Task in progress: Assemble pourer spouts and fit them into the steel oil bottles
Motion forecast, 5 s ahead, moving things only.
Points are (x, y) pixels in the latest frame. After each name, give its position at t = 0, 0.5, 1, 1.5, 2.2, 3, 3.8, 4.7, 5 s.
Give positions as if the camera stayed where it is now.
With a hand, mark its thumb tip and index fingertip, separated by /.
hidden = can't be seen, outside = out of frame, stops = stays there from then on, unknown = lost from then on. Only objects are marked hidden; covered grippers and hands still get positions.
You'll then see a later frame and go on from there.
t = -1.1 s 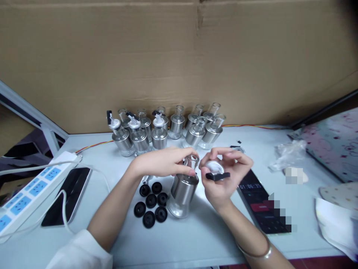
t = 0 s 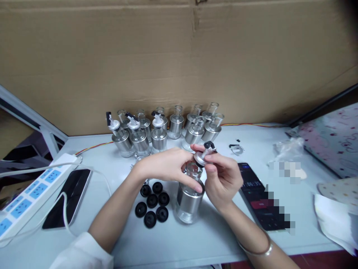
steel and glass oil bottle: (190, 198) (192, 204) (185, 200) (184, 200) (189, 195) (188, 181) (182, 173) (183, 143) (180, 144)
assembled pourer spout with black lever: (204, 155) (201, 158) (196, 161) (196, 161) (202, 146) (187, 132) (179, 127) (181, 123) (180, 127)
left hand: (205, 194)/(188, 173) (208, 194)/(189, 177) (205, 197)/(190, 174) (202, 191)/(202, 177) (200, 148)/(199, 170) (185, 127)/(199, 141) (175, 122)/(185, 129) (188, 130)/(184, 121) (184, 132)/(183, 124)
right hand: (206, 166)/(209, 158) (205, 165)/(212, 160) (199, 166)/(204, 149) (203, 167)/(205, 151) (200, 169)/(200, 144) (207, 178)/(209, 142) (181, 217)/(173, 181) (186, 161)/(195, 141) (194, 157)/(198, 141)

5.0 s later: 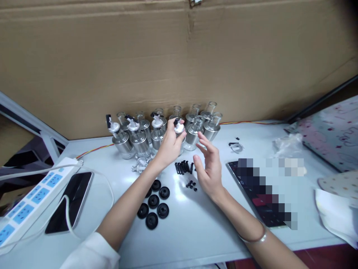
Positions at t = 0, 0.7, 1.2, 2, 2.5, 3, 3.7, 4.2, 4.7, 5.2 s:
steel and glass oil bottle: (180, 144) (182, 135) (177, 136) stops
assembled pourer spout with black lever: (179, 127) (182, 120) stops
silver spout body: hidden hidden hidden (153, 170) (159, 171) (162, 174) (169, 176) (170, 176) (169, 179) (171, 180)
left hand: (183, 132)/(182, 124) (181, 136)/(180, 113) (146, 160)/(149, 154) (148, 173)/(151, 171) (156, 177)/(157, 176) (161, 177)/(157, 177) (160, 176)/(162, 180) (170, 188)/(163, 183) (172, 192)/(167, 181) (171, 193)/(167, 181)
right hand: (194, 157)/(197, 141) (178, 163)/(175, 151) (179, 163)/(175, 152) (169, 179)/(157, 173) (168, 180)/(163, 175) (168, 181)/(164, 178) (177, 175)/(175, 177) (174, 171)/(169, 168) (180, 172)/(176, 169) (189, 186)/(186, 187)

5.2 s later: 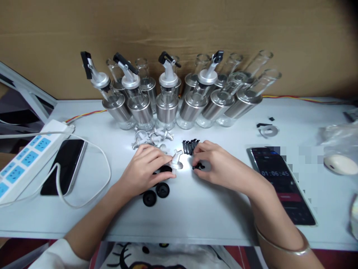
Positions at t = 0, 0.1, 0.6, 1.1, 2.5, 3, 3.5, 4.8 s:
silver spout body: (177, 161) (177, 161) (178, 162) (178, 161) (179, 164) (177, 164) (193, 153) (181, 162)
black ribbed rubber stopper: (166, 171) (166, 171) (166, 171) (166, 171) (166, 171) (166, 171) (166, 172) (171, 153)
small black spout tip plug: hidden (195, 166) (187, 151) (185, 152) (187, 154) (185, 153) (202, 142) (185, 165)
left hand: (175, 176)/(171, 162) (174, 176)/(171, 162) (176, 176)/(173, 162) (176, 175)/(174, 162) (177, 178)/(174, 165) (178, 181)/(173, 162) (168, 173)/(167, 171) (165, 157)/(164, 160)
right hand: (196, 168)/(193, 169) (196, 167)/(193, 168) (193, 151)/(184, 150) (188, 155)/(184, 154) (186, 153)/(177, 154) (185, 153)/(176, 156) (199, 140)/(194, 145) (184, 165)/(178, 163)

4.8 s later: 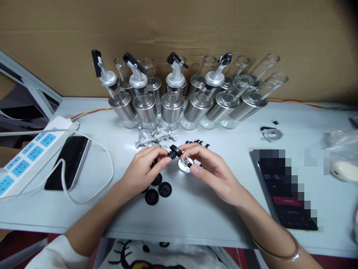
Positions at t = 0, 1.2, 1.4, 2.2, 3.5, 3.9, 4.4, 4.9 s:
silver spout body: (186, 162) (190, 149) (188, 151) (185, 155) (176, 154) (177, 155) (177, 157) (179, 151)
black ribbed rubber stopper: (175, 152) (179, 159) (179, 159) (180, 164) (175, 164) (176, 163) (176, 164) (179, 157)
small black spout tip plug: (190, 165) (203, 143) (201, 144) (195, 145) hidden hidden hidden hidden
left hand: (169, 156)/(167, 160) (171, 162)/(171, 165) (172, 164)/(170, 165) (172, 168)/(176, 151) (172, 169)/(178, 155) (175, 168)/(180, 155) (173, 166)/(178, 157) (178, 171)/(182, 148)
right hand: (188, 164)/(182, 163) (202, 142)/(194, 142) (199, 143)/(193, 143) (194, 144)/(186, 146) (179, 170)/(175, 157) (180, 170)/(177, 159) (179, 169)/(176, 159) (181, 166)/(186, 154)

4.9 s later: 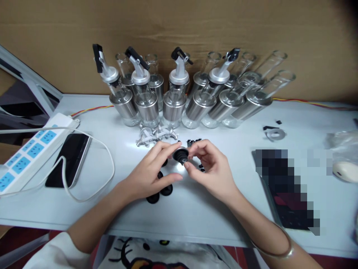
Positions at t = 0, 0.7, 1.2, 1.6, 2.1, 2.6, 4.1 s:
silver spout body: (181, 150) (177, 153) (176, 153) (178, 157) (178, 159) (179, 161) (173, 161)
black ribbed rubber stopper: (181, 156) (178, 160) (179, 160) (188, 156) (188, 158) (189, 159) (175, 169)
left hand: (180, 170)/(184, 146) (172, 164)/(179, 149) (175, 165)/(175, 155) (170, 156)/(171, 148) (177, 161)/(173, 164) (180, 165)/(173, 166) (173, 171)/(177, 165)
right hand: (183, 165)/(188, 153) (182, 164)/(180, 155) (181, 167)/(177, 151) (186, 163)/(182, 150) (186, 160)/(182, 156) (187, 159)/(186, 162) (180, 172)/(180, 169)

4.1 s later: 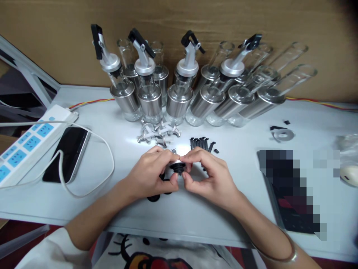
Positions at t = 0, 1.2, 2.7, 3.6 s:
silver spout body: (176, 159) (180, 151) (185, 163) (178, 165)
black ribbed rubber stopper: (178, 168) (177, 162) (169, 174) (169, 174)
black plastic spout lever: (212, 146) (209, 146) (193, 157) (185, 160)
left hand: (176, 170)/(181, 164) (174, 163)/(187, 161) (173, 171)/(188, 166) (173, 171)/(189, 154)
right hand: (183, 171)/(183, 168) (211, 142)/(212, 137) (193, 153)/(193, 154) (185, 162)/(190, 156)

